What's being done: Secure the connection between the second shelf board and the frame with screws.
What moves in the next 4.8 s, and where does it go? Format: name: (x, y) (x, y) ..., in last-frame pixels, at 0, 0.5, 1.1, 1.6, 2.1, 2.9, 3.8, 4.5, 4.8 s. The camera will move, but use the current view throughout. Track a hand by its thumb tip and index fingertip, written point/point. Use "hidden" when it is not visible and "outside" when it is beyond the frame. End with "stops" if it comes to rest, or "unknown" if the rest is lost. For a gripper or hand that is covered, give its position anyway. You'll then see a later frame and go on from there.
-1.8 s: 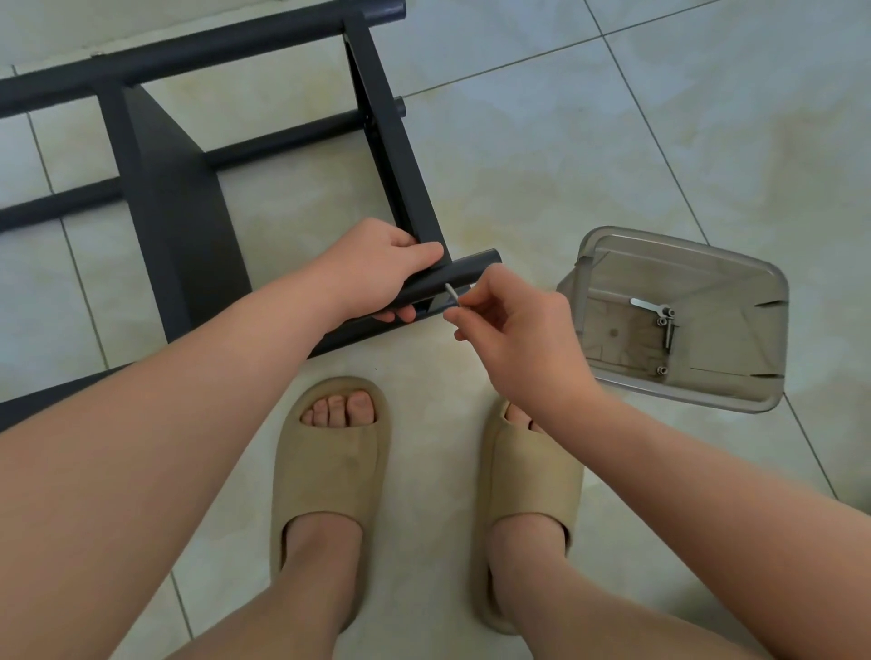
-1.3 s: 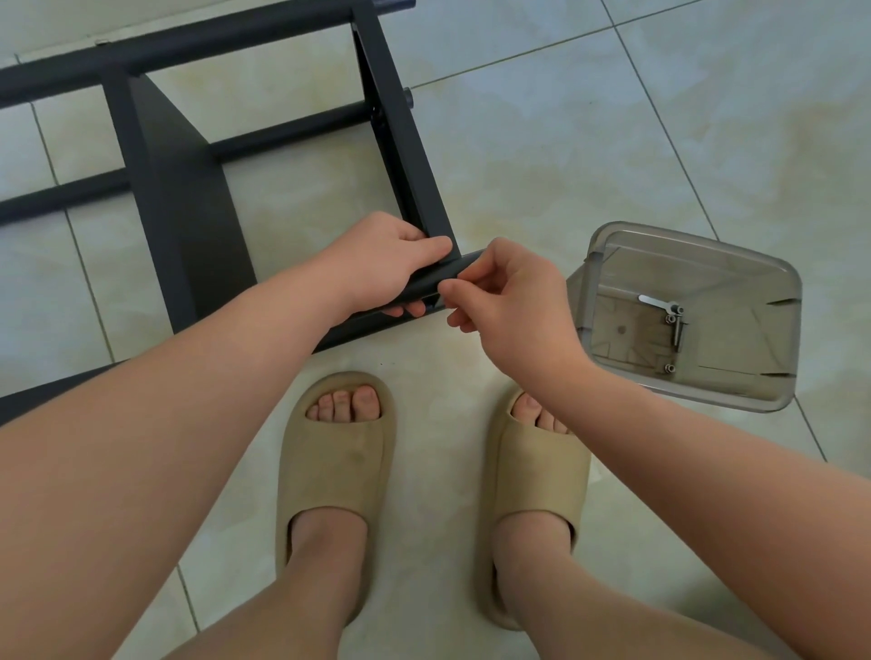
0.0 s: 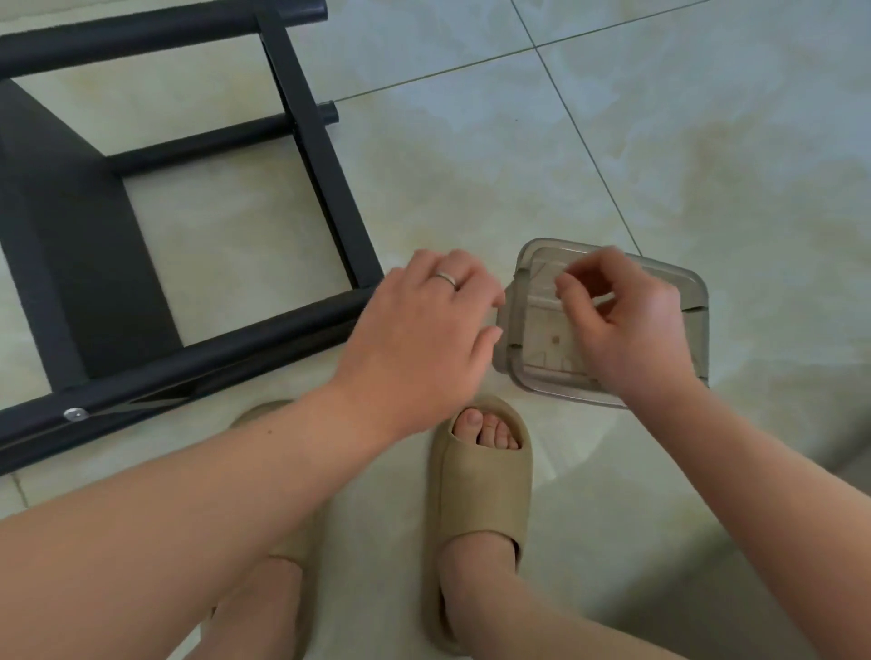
translucent gray plastic container: (578, 333) (578, 333) (610, 322) (592, 353) stops
left hand: (489, 327)/(485, 301) (496, 370)/(523, 358) (489, 371)/(518, 341) (467, 287)/(489, 308) (408, 288)/(440, 285) (346, 282)/(369, 280) (364, 280)/(377, 285) (366, 280)/(382, 293) (370, 285)/(383, 294)
right hand: (565, 278)/(567, 285) (609, 358)/(594, 351) (598, 370)/(587, 372) (551, 315)/(560, 303) (456, 268)/(453, 253) (368, 310)/(378, 238) (360, 306)/(312, 163) (360, 306)/(319, 166) (360, 307)/(319, 167)

